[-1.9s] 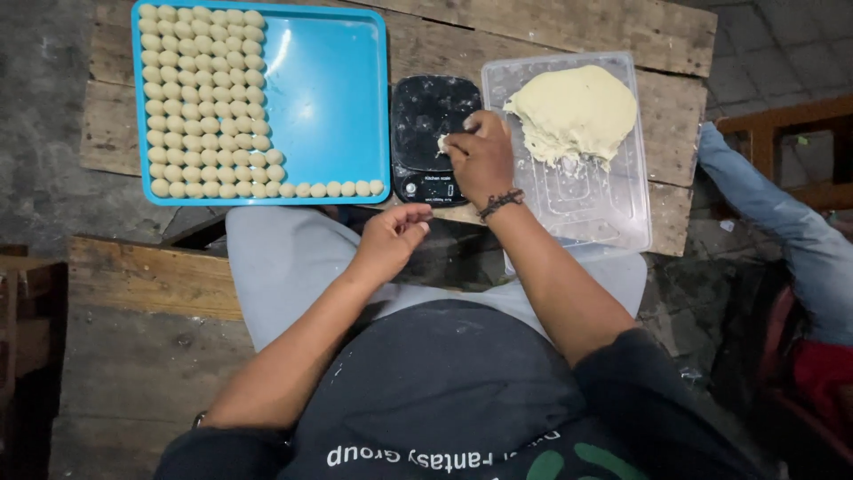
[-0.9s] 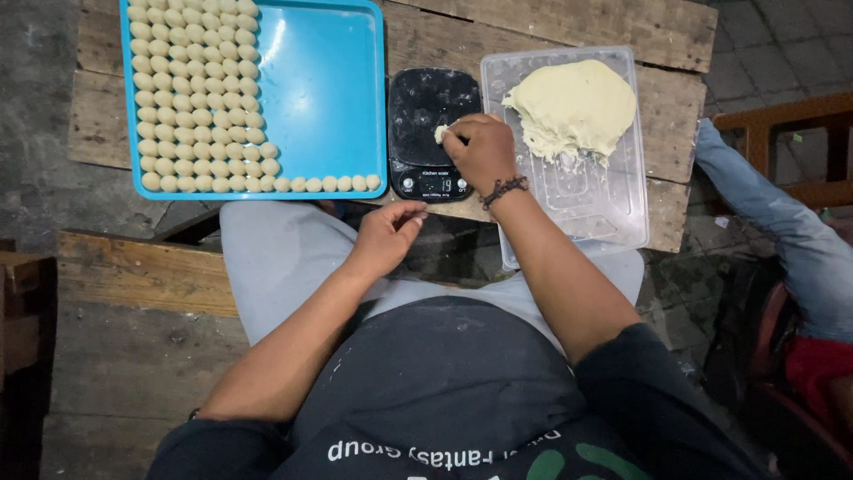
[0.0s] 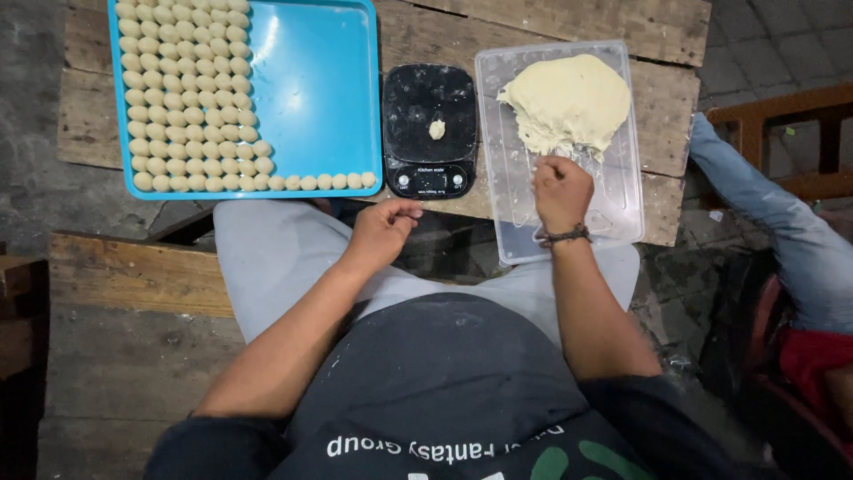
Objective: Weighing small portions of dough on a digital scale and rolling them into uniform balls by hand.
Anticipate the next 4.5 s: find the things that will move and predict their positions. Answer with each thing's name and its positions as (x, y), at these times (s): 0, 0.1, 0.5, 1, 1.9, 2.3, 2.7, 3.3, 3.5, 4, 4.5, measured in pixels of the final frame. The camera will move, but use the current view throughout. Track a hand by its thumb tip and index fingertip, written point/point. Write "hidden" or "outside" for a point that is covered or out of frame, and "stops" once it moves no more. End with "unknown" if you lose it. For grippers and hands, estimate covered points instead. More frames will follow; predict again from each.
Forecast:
right hand: (542, 171)/(532, 162) (551, 178)/(546, 167) (520, 171)/(522, 164) (501, 167)/(503, 157) (532, 150)/(552, 149) (542, 147)/(550, 154) (568, 151)/(567, 144) (540, 157)/(547, 154) (554, 157)/(559, 148) (532, 147)/(529, 142) (477, 144)/(476, 131)

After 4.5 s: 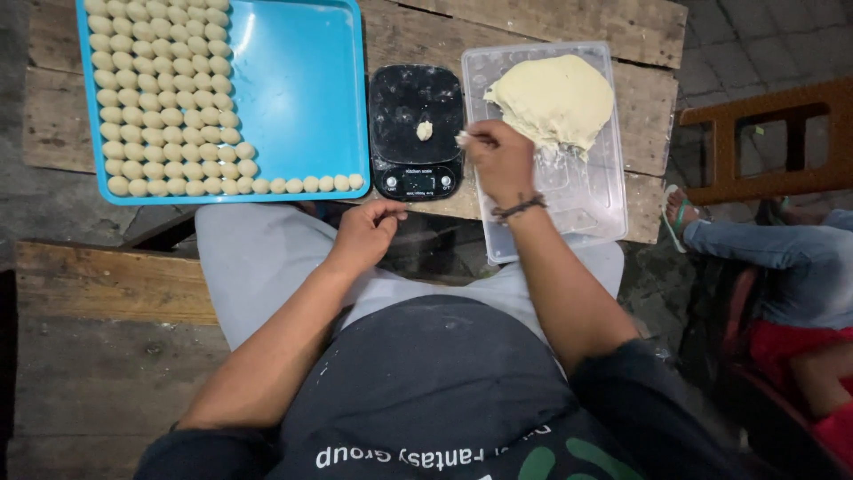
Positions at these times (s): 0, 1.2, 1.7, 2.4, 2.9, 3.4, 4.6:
small dough portion: (424, 131) (407, 177) (406, 191) (405, 214) hidden hidden hidden
left hand: (391, 220)/(406, 207) (388, 152)/(402, 144) (365, 141)/(387, 133) (359, 153)/(416, 145) (461, 207)/(487, 161) (512, 293)/(516, 170) (553, 337)/(572, 232)
right hand: (465, 144)/(463, 131) (392, 201)/(391, 201) (405, 214)/(408, 175) (430, 206)/(459, 159) (500, 193)/(497, 123) (537, 178)/(475, 115) (547, 170)/(484, 111)

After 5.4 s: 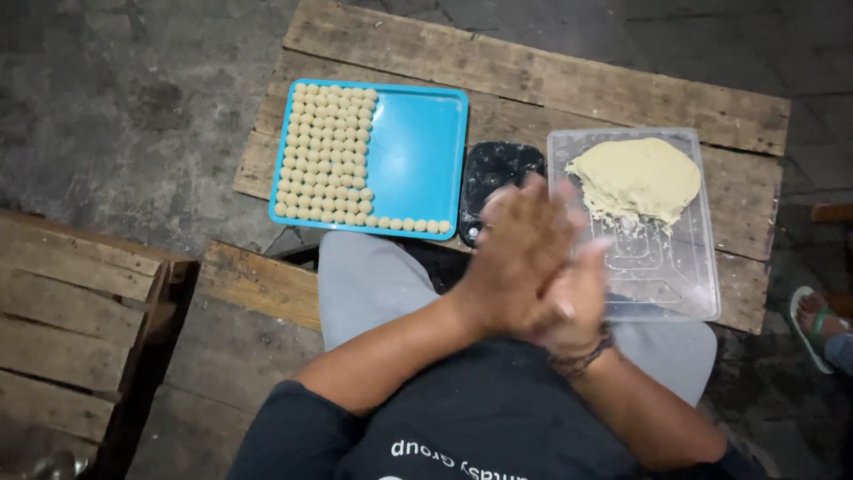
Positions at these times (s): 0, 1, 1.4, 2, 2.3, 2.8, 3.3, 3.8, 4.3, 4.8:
left hand: (573, 316)/(582, 220) (598, 367)/(621, 268) (592, 345)/(608, 248) (593, 353)/(616, 260) (594, 356)/(619, 267) (565, 281)/(584, 242) (503, 226)/(514, 196) (512, 265)/(516, 237) (493, 250)/(497, 226) (487, 255)/(491, 237)
right hand: (619, 279)/(586, 183) (637, 232)/(557, 169) (604, 223)/(523, 179) (597, 216)/(520, 179) (607, 224)/(539, 176) (572, 235)/(517, 199) (499, 253)/(490, 230) (510, 247)/(526, 228) (513, 243)/(516, 232) (515, 246)/(511, 234)

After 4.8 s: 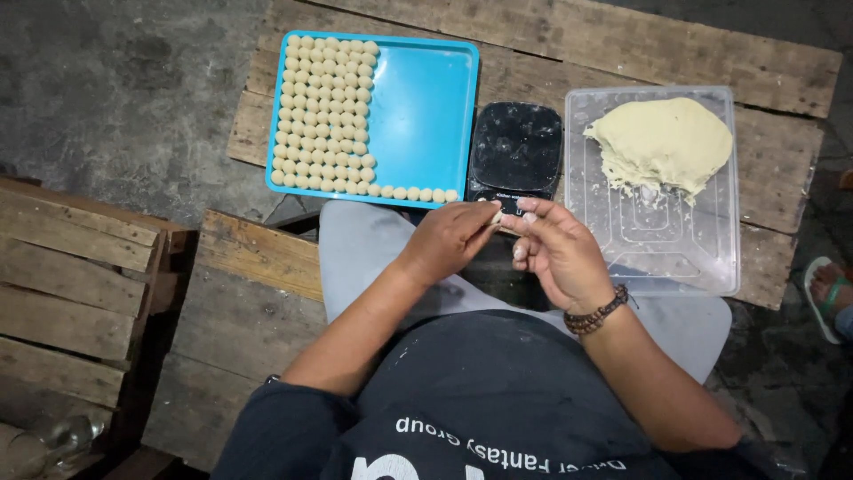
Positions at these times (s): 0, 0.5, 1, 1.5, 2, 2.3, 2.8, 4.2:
small dough portion: (496, 219) hidden hidden hidden (380, 177) stops
left hand: (496, 227)/(502, 208) (415, 175)/(413, 157) (378, 177)/(375, 183) (378, 178)/(377, 165) (443, 209)/(441, 198) (467, 229)/(467, 219) (492, 268)/(493, 262) (441, 212)/(439, 197)
right hand: (527, 218)/(522, 205) (529, 228)/(523, 216) (540, 232)/(537, 224) (691, 207)/(682, 205) (673, 190)/(691, 180) (677, 193)/(693, 184) (675, 181)/(688, 180) (702, 207)/(703, 205)

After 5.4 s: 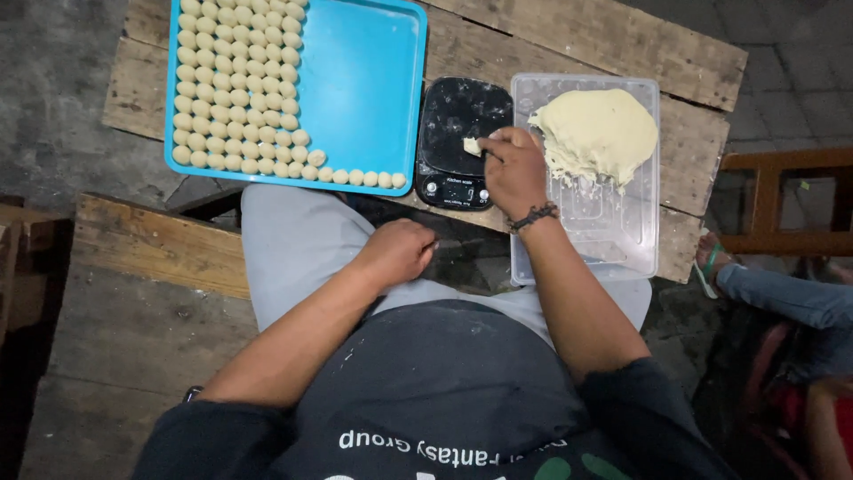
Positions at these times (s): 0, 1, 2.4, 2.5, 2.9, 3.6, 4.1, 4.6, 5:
small dough portion: (472, 145) (473, 145) (473, 145) (473, 145) (473, 145) (439, 179) (438, 192) hidden hidden
left hand: (432, 250)/(423, 252) (435, 250)/(427, 253) (435, 246)/(436, 243) (434, 247)/(436, 243) (434, 248)/(429, 248) (409, 183)/(415, 180) (432, 166)/(438, 154) (517, 257)/(538, 175) (529, 288)/(545, 176)
right hand: (493, 155)/(480, 143) (514, 208)/(519, 207) (616, 183)/(619, 181) (618, 189)/(621, 185) (513, 167)/(508, 155) (450, 188)/(456, 160) (436, 236)/(418, 233) (532, 220)/(472, 174) (580, 222)/(492, 161)

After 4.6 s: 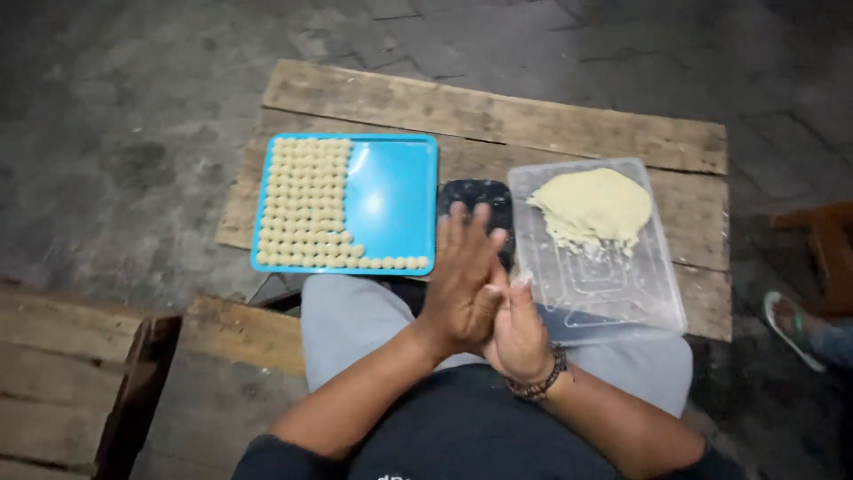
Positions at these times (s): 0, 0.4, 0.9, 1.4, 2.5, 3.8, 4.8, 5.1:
left hand: (500, 293)/(504, 229) (515, 319)/(509, 229) (546, 377)/(553, 276) (561, 369)/(568, 275) (558, 346)/(555, 257) (547, 329)/(543, 242) (514, 285)/(497, 246) (492, 287)/(489, 273)
right hand: (516, 268)/(467, 239) (557, 266)/(483, 229) (596, 252)/(513, 201) (543, 267)/(484, 241) (582, 253)/(499, 211) (557, 248)/(490, 211) (503, 253)/(475, 242) (520, 249)/(477, 242)

